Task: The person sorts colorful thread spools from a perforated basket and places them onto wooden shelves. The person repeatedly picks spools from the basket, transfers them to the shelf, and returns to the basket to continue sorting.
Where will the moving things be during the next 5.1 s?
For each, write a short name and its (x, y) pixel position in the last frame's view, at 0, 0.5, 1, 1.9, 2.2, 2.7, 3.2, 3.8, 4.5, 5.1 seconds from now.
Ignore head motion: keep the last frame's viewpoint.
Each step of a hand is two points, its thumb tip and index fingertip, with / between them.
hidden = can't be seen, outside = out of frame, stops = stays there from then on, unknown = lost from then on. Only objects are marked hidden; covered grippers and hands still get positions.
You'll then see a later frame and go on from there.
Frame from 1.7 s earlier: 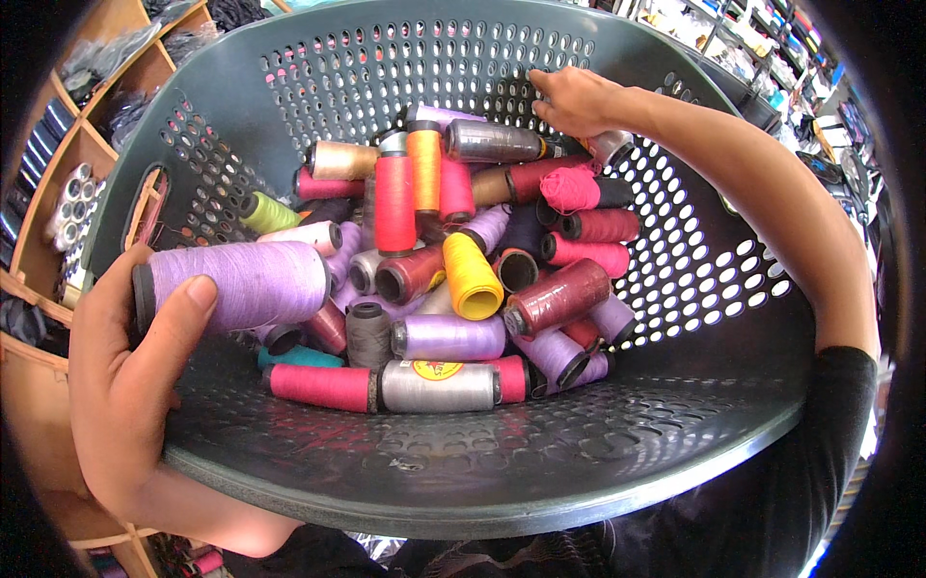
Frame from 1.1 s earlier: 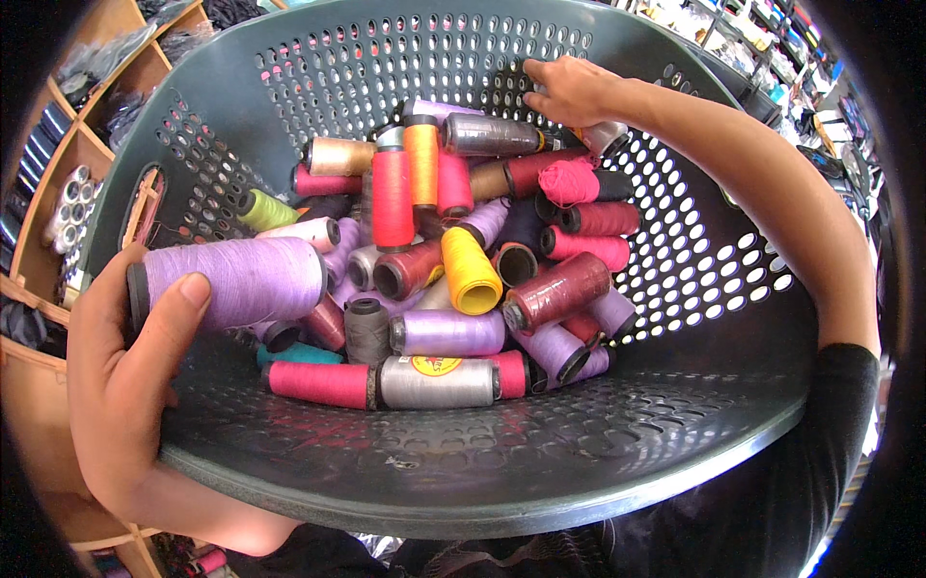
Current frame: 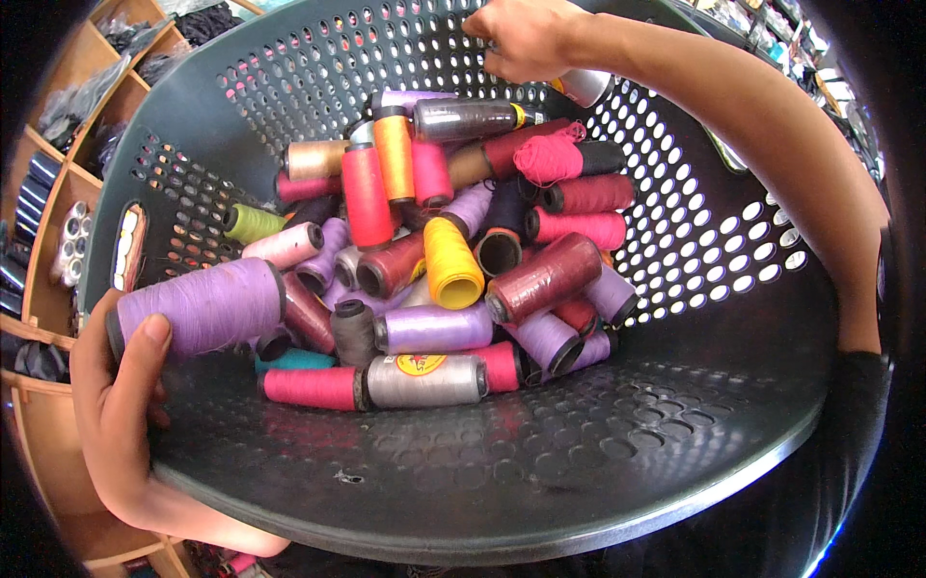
large lavender thread spool: (200, 309) (200, 308) (200, 313) hidden (145, 577) outside outside stops
grey thread spool with yellow label: (582, 85) (550, 101) (529, 114) hidden hidden outside (170, 577) (137, 564) stops
left hand: (142, 322)/(119, 292) (151, 313)/(137, 287) (143, 319)/(128, 296) unknown
right hand: (505, 53)/(501, 48) (464, 73)/(437, 35) (439, 93)/(400, 61) unknown

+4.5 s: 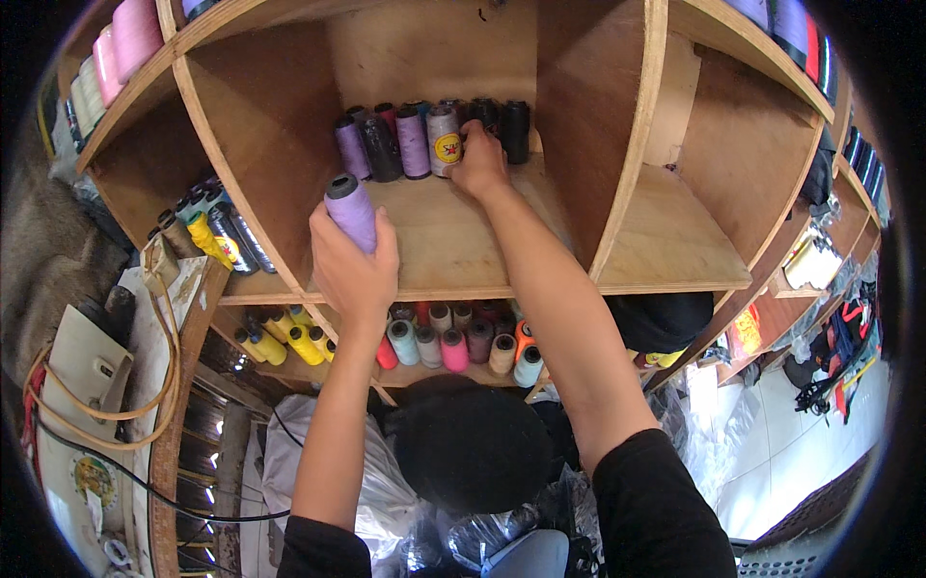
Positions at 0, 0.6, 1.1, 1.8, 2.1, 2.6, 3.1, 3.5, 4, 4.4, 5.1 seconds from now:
large lavender thread spool: (352, 214) (350, 214) (347, 211) (492, 121) (478, 131) (476, 139) (476, 139) (476, 139) (476, 139) hidden hidden
left hand: (381, 213)/(332, 202) (378, 225)/(334, 210) (381, 221)/(333, 204) (383, 220)/(346, 212) (381, 221)/(345, 214) (372, 217)/(340, 214) (365, 210)/(336, 212) (553, 356)/(553, 342) unknown
right hand: (446, 170)/(465, 133) (435, 177)/(462, 155) (353, 202)/(355, 208) (473, 122)/(512, 114) (465, 151)/(489, 135) (451, 186)/(472, 155) (524, 534)/(531, 504) outside unknown

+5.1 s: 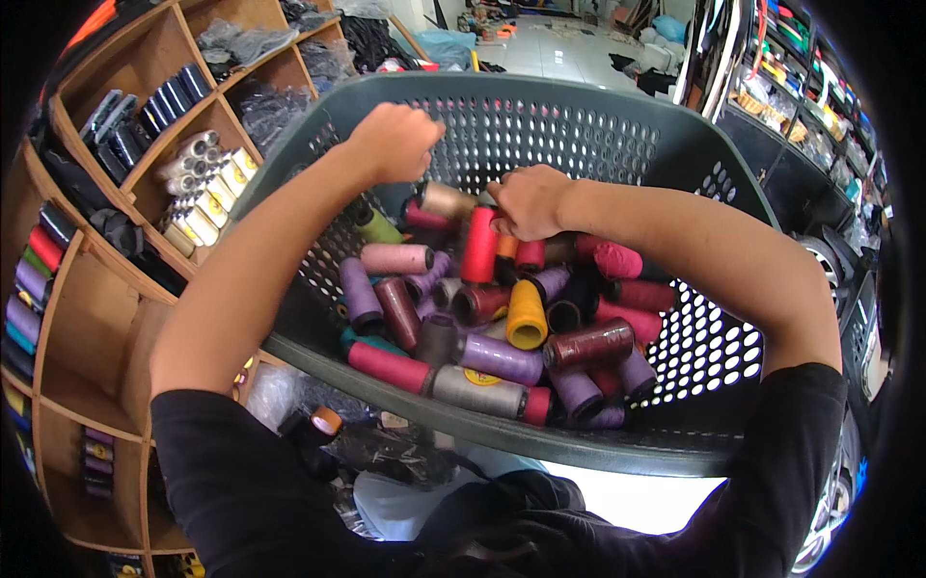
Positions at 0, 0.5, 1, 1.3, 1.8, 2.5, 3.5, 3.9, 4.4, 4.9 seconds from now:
beige thread spool: (447, 201) (442, 202) (441, 208) (441, 208) (437, 206) (437, 206) (437, 206) (437, 206) (437, 206) (428, 200)
pale pink thread spool: (396, 259) (396, 259) (396, 259) (396, 259) (396, 259) (396, 259) (383, 266) (387, 259) (443, 261) (402, 266)
bright red thread spool: (479, 244) (480, 255) (482, 266) (526, 285) (535, 274) stops
left hand: (419, 154)/(420, 142) (406, 200)/(405, 179) (421, 184)/(420, 163) (409, 227)/(410, 199) (435, 180)/(442, 152) (413, 196)/(410, 177) (454, 288)/(456, 278) (436, 266)/(451, 253) (463, 242)/(459, 215) (439, 245)/(450, 213)
right hand: (506, 230)/(501, 197) (492, 279)/(442, 267) (481, 287)/(470, 255) (498, 273)/(481, 249) (491, 272)/(467, 234) (495, 269)/(477, 240) (537, 402)/(542, 382) (538, 394)/(538, 375) (543, 392)/(549, 376) (553, 361)/(550, 353)

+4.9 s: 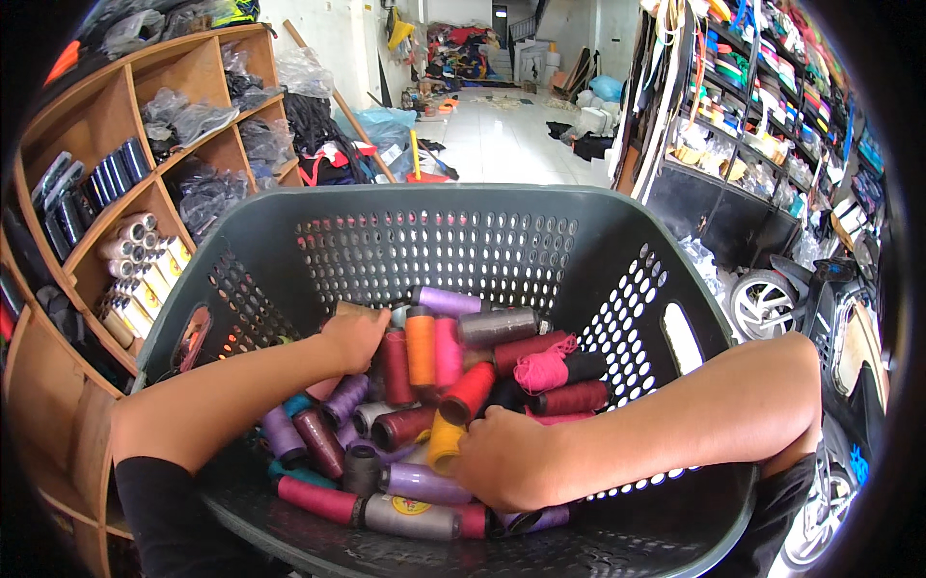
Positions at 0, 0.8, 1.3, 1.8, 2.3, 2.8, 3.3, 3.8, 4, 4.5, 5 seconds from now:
beige thread spool: (352, 311) (378, 322) (400, 336) (447, 372) (421, 368) (413, 332) (401, 339) (410, 347) (400, 340) (411, 358) (410, 346)
pale pink thread spool: (327, 384) (321, 387) (320, 332) (327, 316) (383, 317) (359, 271) (292, 322) (336, 303) (354, 298) (340, 296) (342, 299)
left hand: (366, 357)/(376, 323) (359, 342)/(370, 320) (377, 343)/(380, 316) (378, 282)/(365, 264) (427, 237)/(405, 243) (390, 241)/(351, 233) (322, 329)/(282, 295) (328, 317)/(369, 256) (353, 298)/(379, 253) (331, 313)/(379, 279) (343, 313)/(386, 285)
right hand: (484, 480)/(482, 470) (495, 474)/(493, 451) (438, 409)/(456, 337) (469, 377)/(461, 322) (418, 379)/(448, 333) (448, 345)/(449, 296) (401, 329)/(427, 290) (420, 346)/(440, 300) (434, 341)/(436, 302) (446, 354)/(431, 314) (449, 346)/(431, 304)

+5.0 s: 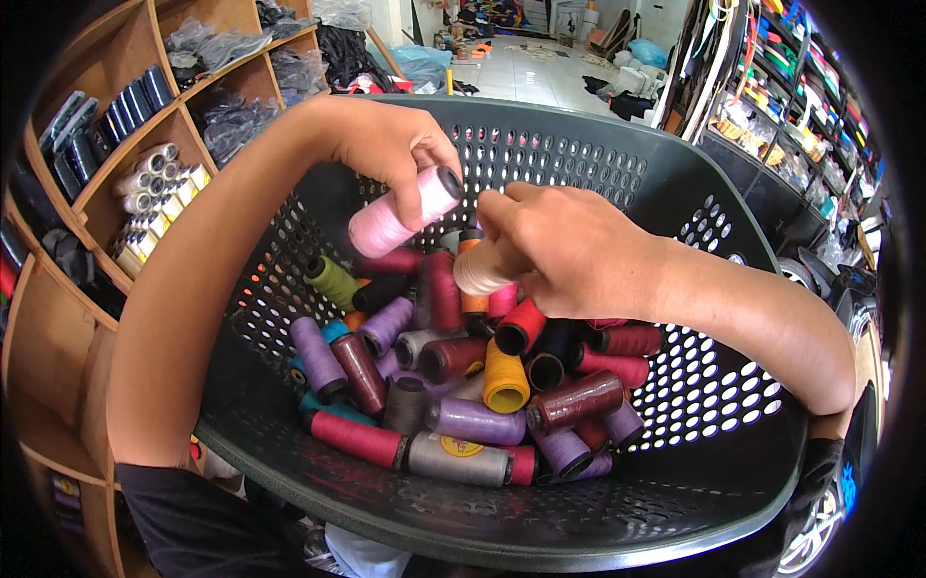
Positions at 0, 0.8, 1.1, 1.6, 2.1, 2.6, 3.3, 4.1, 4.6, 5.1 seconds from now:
beige thread spool: (489, 264) (484, 261) (533, 324) (577, 367) hidden hidden hidden hidden hidden hidden
pale pink thread spool: (404, 212) (366, 194) (338, 217) (356, 249) (403, 346) stops
crimson thread spool: (386, 262) (386, 262) (386, 262) (386, 262) (386, 262) (386, 262) (439, 263) (437, 263) (431, 248) (516, 187)
black thread spool: (380, 292) (380, 292) (380, 292) (380, 292) (380, 292) (380, 292) hidden hidden (357, 285) (407, 249)
lime green thread spool: (331, 280) (331, 280) (331, 280) (331, 280) (331, 280) (345, 299) hidden hidden (327, 301) (327, 301)
left hand: (404, 227)/(451, 202) (402, 212)/(393, 183) (352, 242)/(346, 205) (375, 284)/(356, 251) (373, 279)/(361, 257) (370, 317)/(376, 246) (389, 311)/(379, 252) (374, 310)/(369, 283) (330, 275)/(347, 258) (360, 240)/(404, 226)
right hand: (525, 269)/(508, 223) (492, 226)/(534, 203) (507, 301)/(542, 270) (543, 346)/(566, 318) (540, 333)/(550, 313) (538, 343)/(536, 325) (538, 360)/(527, 327) (541, 361)/(526, 329) (534, 350)/(526, 325) (506, 334)/(508, 254)

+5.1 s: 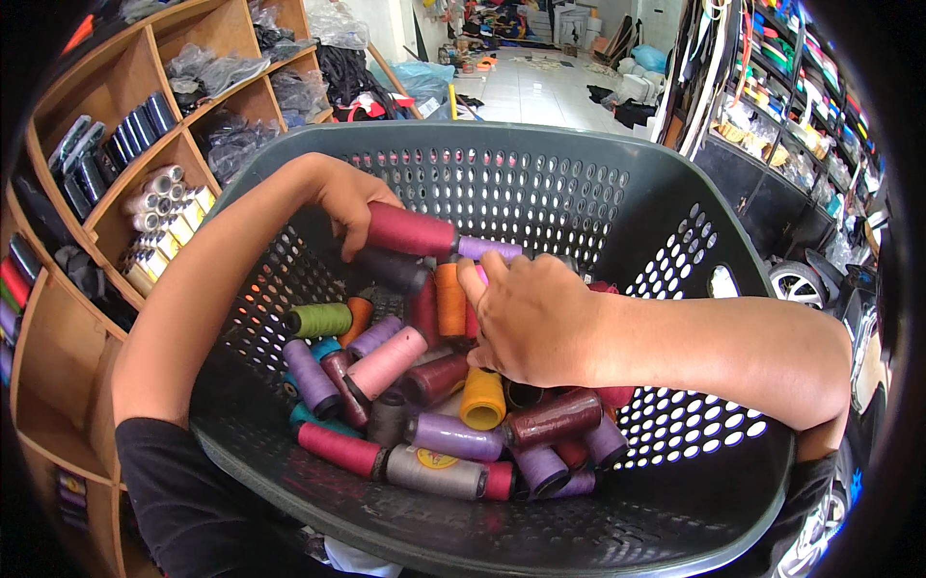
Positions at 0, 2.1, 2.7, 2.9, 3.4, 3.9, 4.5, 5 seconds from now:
crimson thread spool: (408, 231) outside (336, 552) (288, 526) (154, 520) (59, 452) (69, 441) (67, 445)
black thread spool: (391, 270) (249, 557) (174, 572) (116, 555) (91, 532) stops
left hand: (345, 263)/(390, 248) (217, 553)/(234, 542) (172, 568)/(160, 570) (108, 548)/(102, 554) unknown

